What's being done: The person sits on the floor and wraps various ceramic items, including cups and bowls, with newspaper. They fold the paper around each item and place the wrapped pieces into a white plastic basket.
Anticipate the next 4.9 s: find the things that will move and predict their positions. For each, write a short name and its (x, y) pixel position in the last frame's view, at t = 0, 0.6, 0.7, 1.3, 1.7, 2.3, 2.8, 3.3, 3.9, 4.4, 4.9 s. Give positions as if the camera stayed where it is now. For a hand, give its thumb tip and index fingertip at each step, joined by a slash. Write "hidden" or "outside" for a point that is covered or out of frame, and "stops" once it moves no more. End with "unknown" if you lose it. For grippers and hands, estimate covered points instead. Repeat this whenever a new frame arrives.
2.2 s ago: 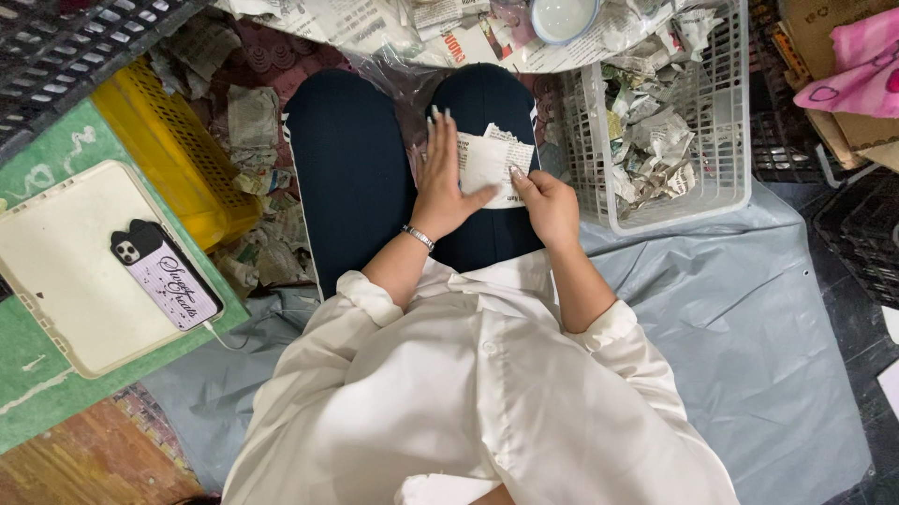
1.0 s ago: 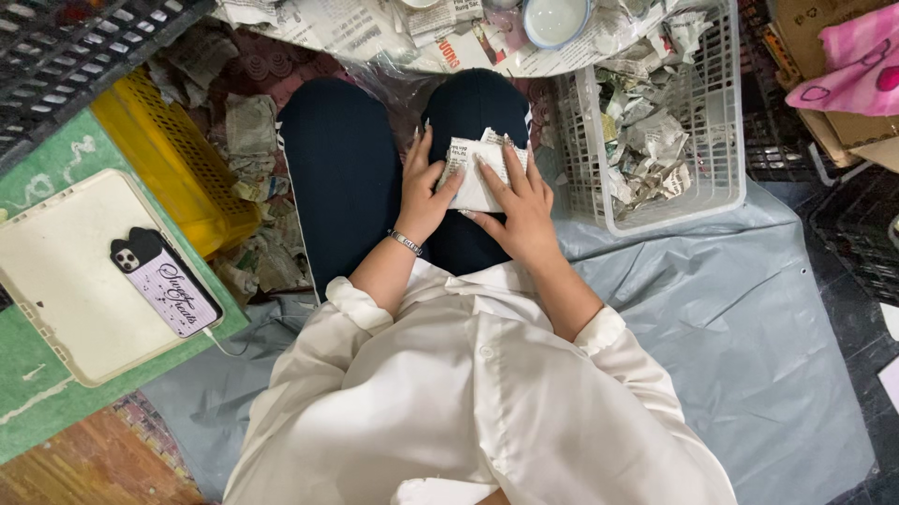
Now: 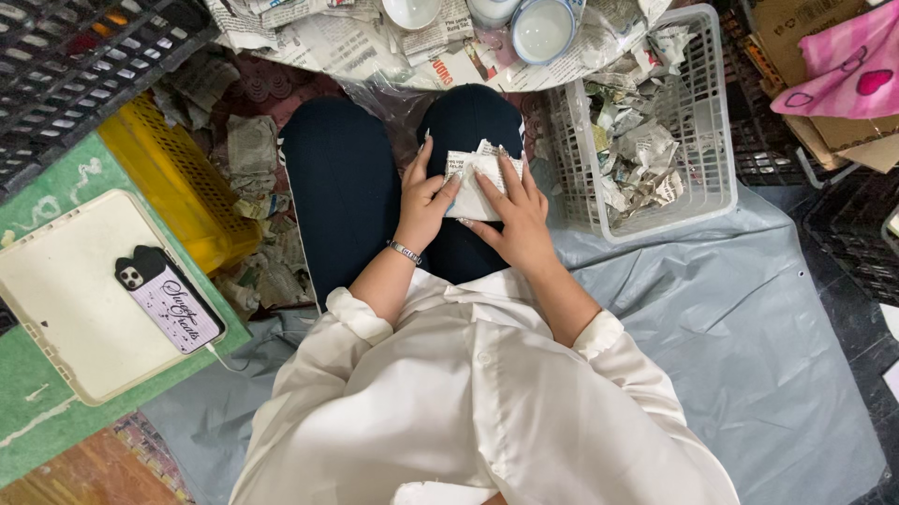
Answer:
small folded newspaper piece: (478, 184) (477, 185) (477, 184) (475, 180) (474, 181) (477, 182) (474, 183) (476, 179) (480, 166) outside hidden
left hand: (458, 181)/(452, 193) (458, 183)/(452, 193) (457, 182)/(455, 190) (455, 179)/(456, 181) (456, 178)/(458, 180) (458, 181)/(458, 183) (457, 182)/(458, 181) (458, 177)/(459, 176) (444, 166)/(447, 166) outside outside
right hand: (471, 229)/(479, 177) (470, 229)/(478, 177) (469, 228)/(477, 176) (470, 227)/(476, 173) (470, 226)/(476, 172) (474, 220)/(485, 168) (473, 220)/(483, 168) (473, 214)/(483, 162) (498, 187)/(505, 161) outside outside

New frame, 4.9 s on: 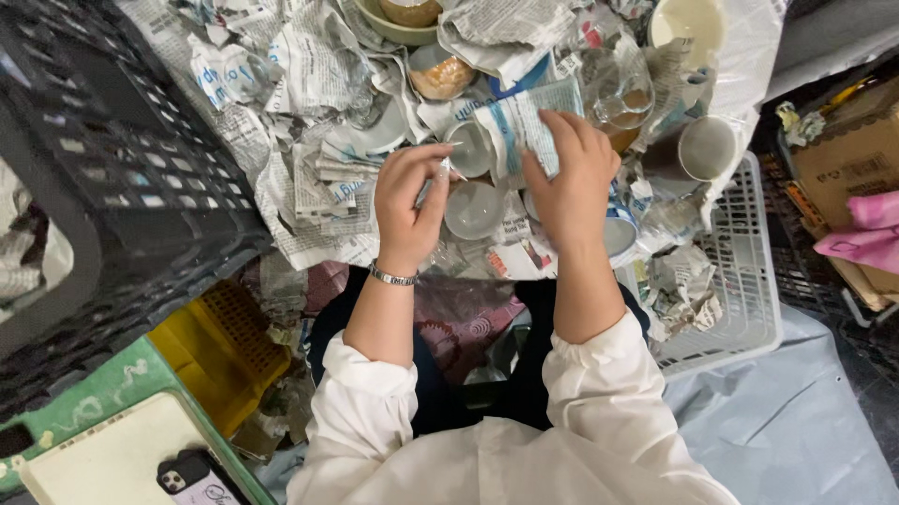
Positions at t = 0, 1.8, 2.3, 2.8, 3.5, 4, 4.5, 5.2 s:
large newspaper sheet with blue, green and yellow print: hidden hidden hidden outside (474, 162) (497, 169) (491, 162) (480, 163)
left hand: (442, 170)/(448, 181) (453, 156)/(451, 152) (445, 152)/(443, 149) (428, 157)/(430, 146) (434, 184)/(455, 126) (484, 196)/(474, 131) (467, 183)/(466, 128) (464, 181)/(455, 126)
right hand: (524, 150)/(544, 111) (554, 32)/outside unknown

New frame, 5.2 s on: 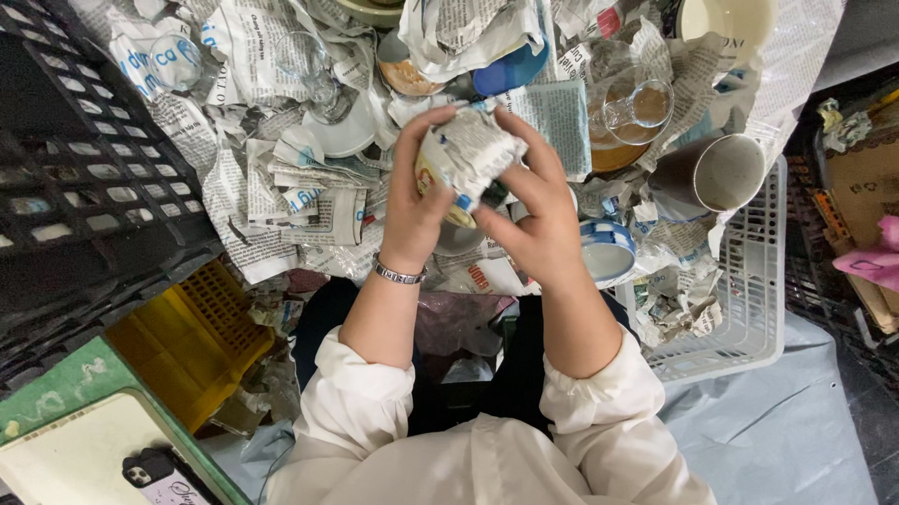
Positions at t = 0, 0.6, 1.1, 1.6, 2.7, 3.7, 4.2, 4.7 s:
large newspaper sheet with blue, green and yellow print: (468, 160) (459, 161) (462, 169) (514, 194) (466, 116) (485, 117) (415, 142) (372, 148)
left hand: (444, 187)/(443, 111) (406, 163)/(424, 108) (360, 149)/(427, 109) (454, 214)/(484, 142) (397, 175)/(410, 122) (421, 182)/(397, 115) (378, 173)/(406, 158) (414, 183)/(415, 168)
right hand: (476, 210)/(474, 158) (502, 204)/(509, 194) (488, 234)/(516, 134) (543, 191)/(557, 143) (466, 198)/(470, 185) (492, 186)/(492, 163) (489, 208)/(528, 158) (509, 243)/(515, 230)

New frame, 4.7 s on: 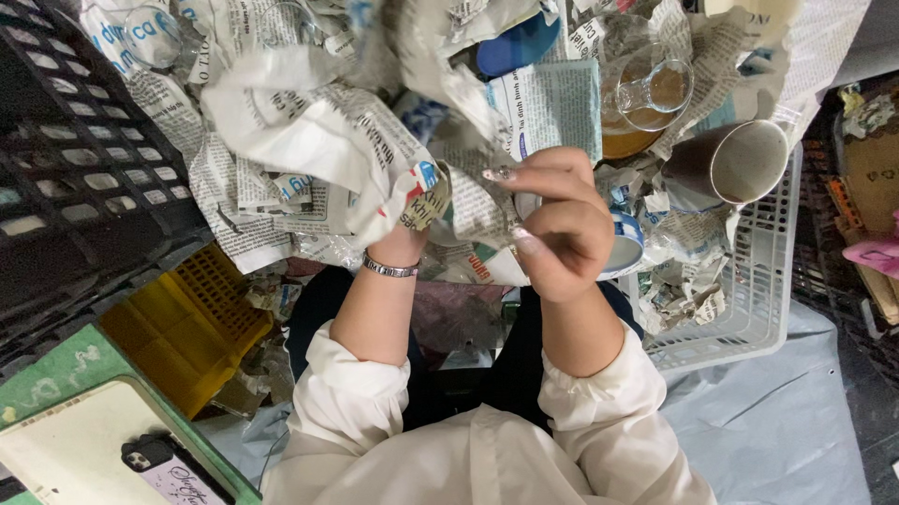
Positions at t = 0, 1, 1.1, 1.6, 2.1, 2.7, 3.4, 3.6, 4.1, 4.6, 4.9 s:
large newspaper sheet with blue, green and yellow print: (377, 133) (447, 73) (456, 69) (451, 62) (363, 16) outside (394, 6) (391, 11) (452, 56) (576, 301) (544, 413)
blue and white ceramic cup: (424, 118) (521, 155) (537, 154) (625, 184) outside (641, 0) outside outside hidden hidden hidden
left hand: (419, 170)/(420, 154) (410, 142)/(388, 99) (412, 142)/(390, 101) (384, 127)/(364, 98) (334, 119)/(291, 88) (343, 107)/(309, 72) (364, 123)/(312, 90) (362, 117)/(314, 88) (376, 123)/(383, 106) (493, 316)/(524, 286) (459, 402)/(486, 345)
right hand: (519, 237)/(526, 223) (576, 184)/(538, 144) (612, 169)/(554, 121) (725, 181)/(657, 73) (616, 51)/(634, 36) (598, 51)/(616, 24) (597, 49)/outside (599, 49)/outside (546, 202)/(655, 88) (604, 336)/(624, 323) (609, 394)/(629, 380)

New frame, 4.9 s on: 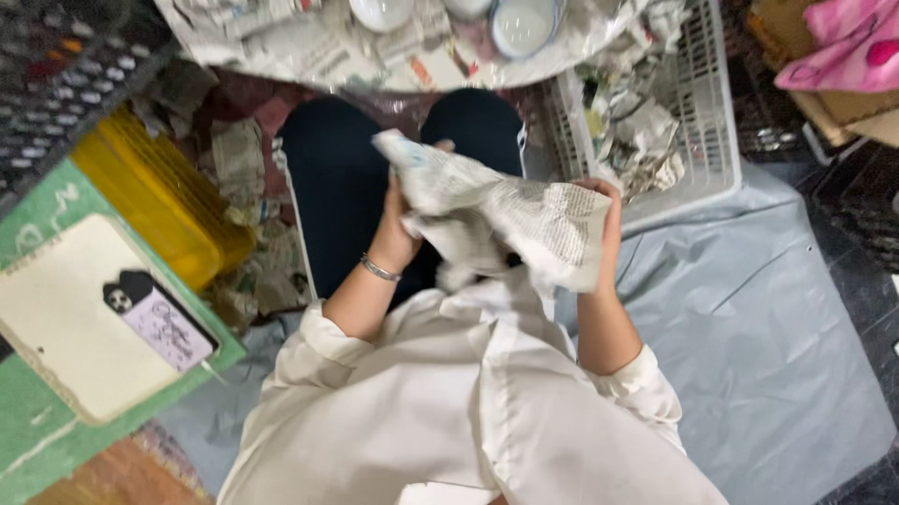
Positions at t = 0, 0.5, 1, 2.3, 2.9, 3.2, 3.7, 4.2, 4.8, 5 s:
large newspaper sheet with blue, green and yellow print: (494, 217) (535, 228) (535, 215) (535, 224) (592, 234) (482, 245) (514, 234) (507, 232) (514, 239) (517, 242)
left hand: (392, 172)/(427, 142) (417, 282)/(409, 253) (497, 270)/(516, 221) (510, 234)/(515, 201) (516, 282)/(524, 218) (509, 234)/(544, 205) (457, 224)/(451, 166) (534, 351)/(568, 317) (480, 197)/(461, 149) (518, 259)/(550, 248)
right hand: (566, 207)/(584, 187) (592, 215)/(599, 207) (607, 211)/(596, 220) (610, 230)/(624, 208) (692, 191)/(685, 179) (552, 225)/(543, 221) (567, 232)/(578, 213) (561, 242)/(577, 213) (574, 245)/(595, 225) (576, 249)/(591, 219)

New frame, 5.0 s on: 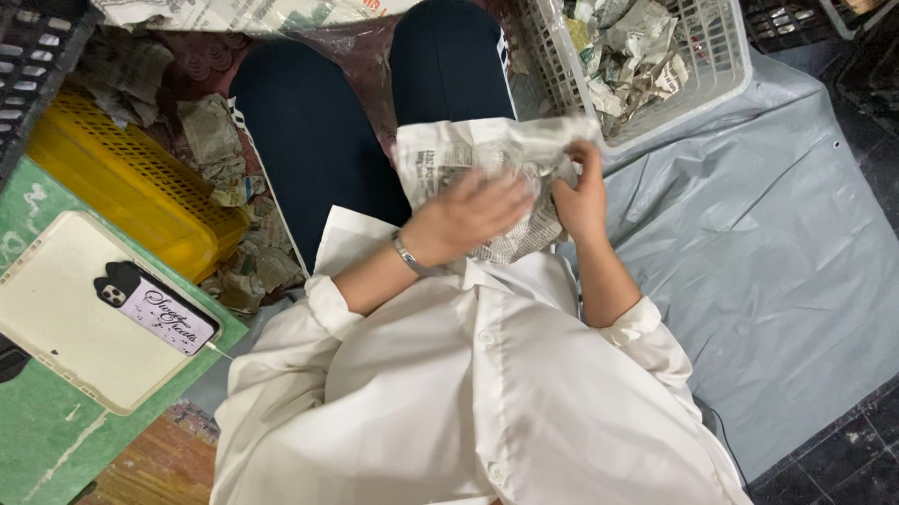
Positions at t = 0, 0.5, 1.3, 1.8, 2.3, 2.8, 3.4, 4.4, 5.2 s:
large newspaper sheet with blue, green and yellow print: (494, 182) (484, 188) (504, 143) (486, 164) (513, 160) (467, 167) (461, 166) (445, 162) (462, 155)
left hand: (495, 200)/(525, 182) (501, 253)/(517, 185) (490, 217)/(496, 137) (524, 199)/(502, 130) (520, 196)/(500, 125) (461, 151)/(484, 145) (427, 133)/(462, 124) (419, 169)/(408, 124) (476, 205)/(473, 149)
right hand: (562, 181)/(575, 145) (562, 189)/(553, 165) (583, 150)/(593, 128) (563, 172)/(559, 164) (646, 163)/(610, 155) (503, 173)/(515, 122) (462, 176)/(471, 127) (439, 189)/(432, 146) (529, 145)/(535, 132)

